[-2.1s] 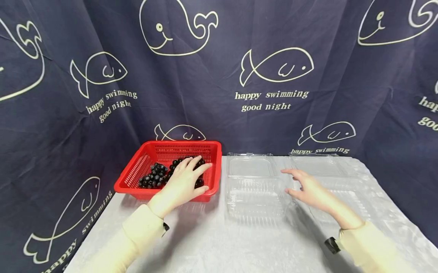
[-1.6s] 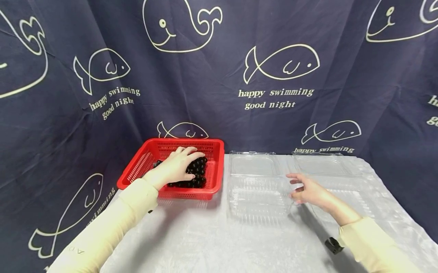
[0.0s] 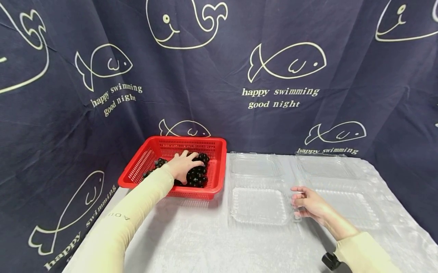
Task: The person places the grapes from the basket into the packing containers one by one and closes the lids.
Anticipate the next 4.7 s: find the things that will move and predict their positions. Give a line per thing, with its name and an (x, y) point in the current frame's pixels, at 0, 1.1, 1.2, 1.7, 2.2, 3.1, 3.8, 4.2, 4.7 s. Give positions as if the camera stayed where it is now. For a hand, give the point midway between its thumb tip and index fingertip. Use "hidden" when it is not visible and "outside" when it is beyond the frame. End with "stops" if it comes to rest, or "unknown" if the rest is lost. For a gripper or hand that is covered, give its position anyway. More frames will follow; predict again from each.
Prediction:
large bunch of black grapes: (190, 169) (192, 169) (192, 168) (192, 168) (191, 168) (190, 159) (197, 154) (203, 150) (212, 146)
left hand: (199, 174) (201, 173) (201, 173) (200, 174) (199, 171) (198, 163) (202, 157) (207, 153) (218, 149)

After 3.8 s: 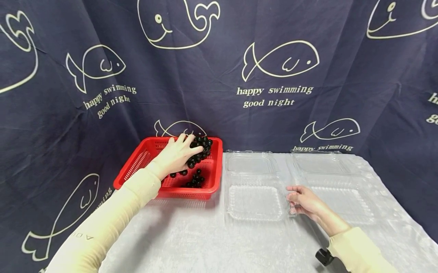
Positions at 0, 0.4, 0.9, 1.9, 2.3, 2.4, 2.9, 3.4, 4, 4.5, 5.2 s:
large bunch of black grapes: (192, 154) (198, 150) (207, 146) (229, 145) (239, 149) (241, 150) (249, 157) (255, 165) (260, 173) (261, 180) (262, 187)
left hand: (198, 157) (203, 153) (213, 149) (236, 151) (244, 154) (246, 156) (255, 162) (260, 167) (266, 177) (268, 185) (270, 192)

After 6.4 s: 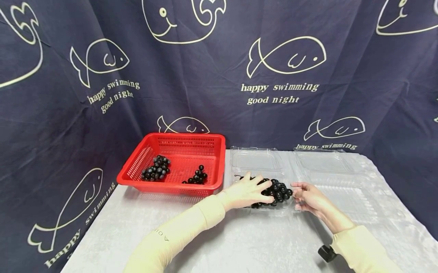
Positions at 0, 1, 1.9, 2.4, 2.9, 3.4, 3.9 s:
left hand: (271, 199) (268, 202) (259, 195) (258, 197) (247, 195) (237, 202) (233, 207)

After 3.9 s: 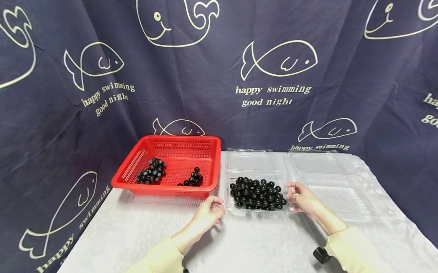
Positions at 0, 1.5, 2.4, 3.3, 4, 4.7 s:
right hand: (291, 192) (292, 193) (293, 191) (293, 173) (288, 154) (286, 154)

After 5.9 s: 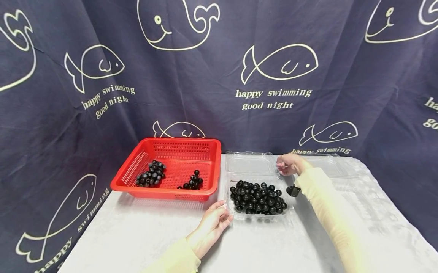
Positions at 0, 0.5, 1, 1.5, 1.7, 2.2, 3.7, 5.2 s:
right hand: (282, 164) (280, 169) (280, 166) (282, 163) (283, 161) (284, 160) (286, 135) (287, 135)

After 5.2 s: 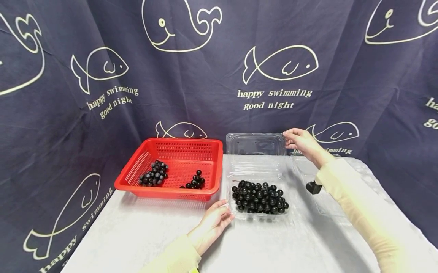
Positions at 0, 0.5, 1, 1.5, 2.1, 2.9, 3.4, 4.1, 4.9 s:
clear plastic clamshell container: (257, 178) (258, 178) (258, 180) (259, 183) (260, 184) (261, 187) (261, 189) (261, 192) (261, 193)
right hand: (288, 135) (291, 137) (293, 140) (296, 145) (297, 150) (300, 157) (301, 164) (302, 173) (303, 187)

